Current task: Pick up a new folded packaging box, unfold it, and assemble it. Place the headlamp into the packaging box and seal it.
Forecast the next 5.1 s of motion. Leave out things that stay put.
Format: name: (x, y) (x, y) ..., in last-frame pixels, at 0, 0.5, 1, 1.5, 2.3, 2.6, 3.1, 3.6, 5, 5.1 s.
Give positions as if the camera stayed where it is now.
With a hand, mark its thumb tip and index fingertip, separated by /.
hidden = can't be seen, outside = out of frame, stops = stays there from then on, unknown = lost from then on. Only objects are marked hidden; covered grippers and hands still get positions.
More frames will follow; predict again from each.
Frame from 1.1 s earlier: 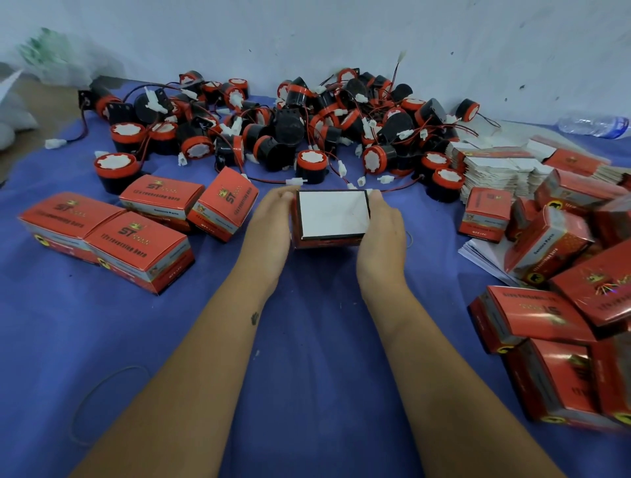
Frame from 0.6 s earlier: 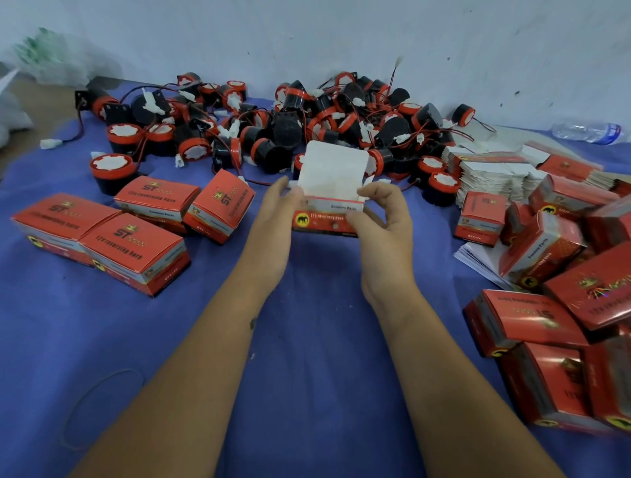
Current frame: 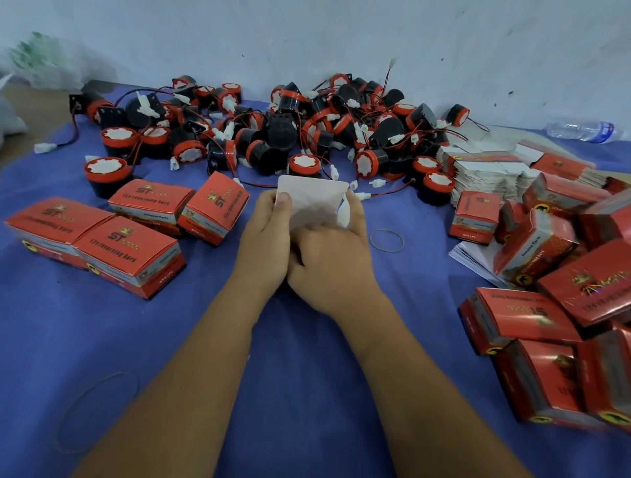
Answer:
red cardboard packaging box: (312, 209) (266, 192) (245, 181) (246, 183) (305, 200) (304, 207) (310, 225) (309, 224) (302, 217) (304, 221)
red and black headlamp with wire: (305, 166) (305, 166) (297, 164) (313, 196) (295, 211) (291, 225) (292, 224) (294, 224) (286, 220) (292, 223)
left hand: (282, 192)/(300, 199) (231, 178)/(248, 189) (208, 181)/(220, 170) (211, 183)/(218, 173) (276, 191)/(294, 197) (279, 191)/(294, 200) (300, 216)/(296, 198) (298, 215)/(296, 197) (297, 215)/(298, 206) (298, 214)/(298, 198)
right hand: (288, 238)/(295, 258) (338, 187)/(336, 171) (287, 169)/(305, 150) (298, 210)/(317, 174) (288, 224)/(304, 191) (308, 230)/(304, 236) (358, 200)/(347, 200) (353, 159)/(367, 157) (305, 213)/(295, 206) (316, 214)/(314, 190)

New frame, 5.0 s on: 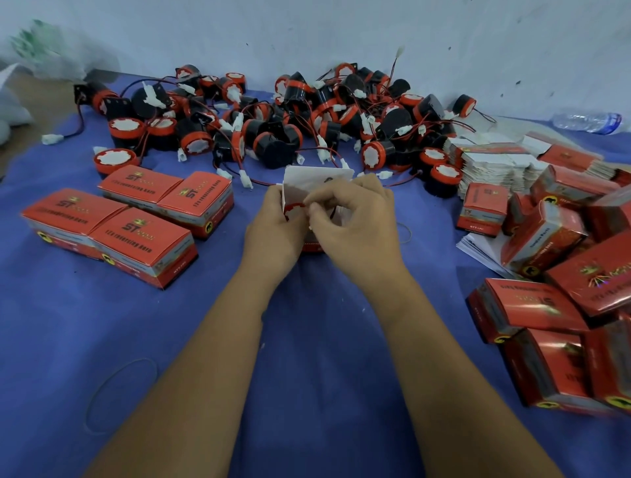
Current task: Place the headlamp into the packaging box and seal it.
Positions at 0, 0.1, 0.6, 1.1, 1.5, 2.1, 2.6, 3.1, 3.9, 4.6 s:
red cardboard packaging box: (312, 209) (314, 213) (315, 213) (316, 213) (321, 215) (320, 215) (323, 221) (326, 221) (326, 237) (321, 233)
red and black headlamp with wire: (299, 212) (304, 215) (304, 214) (310, 218) (312, 219) (312, 219) (312, 219) (312, 219) hidden hidden
left hand: (307, 207)/(308, 198) (308, 206)/(308, 190) (308, 205)/(307, 192) (312, 199)/(315, 185) (293, 182)/(299, 165) (291, 181)/(310, 174) (293, 184)/(316, 176) (301, 195)/(321, 181) (306, 219)/(315, 213) (308, 235)/(311, 213)
right hand: (316, 205)/(307, 197) (327, 206)/(326, 182) (328, 211)/(329, 215) (342, 210)/(327, 203) (352, 200)/(353, 174) (353, 206)/(342, 173) (332, 214)/(309, 200) (337, 217)/(316, 188) (358, 223)/(336, 211) (326, 234)/(328, 209)

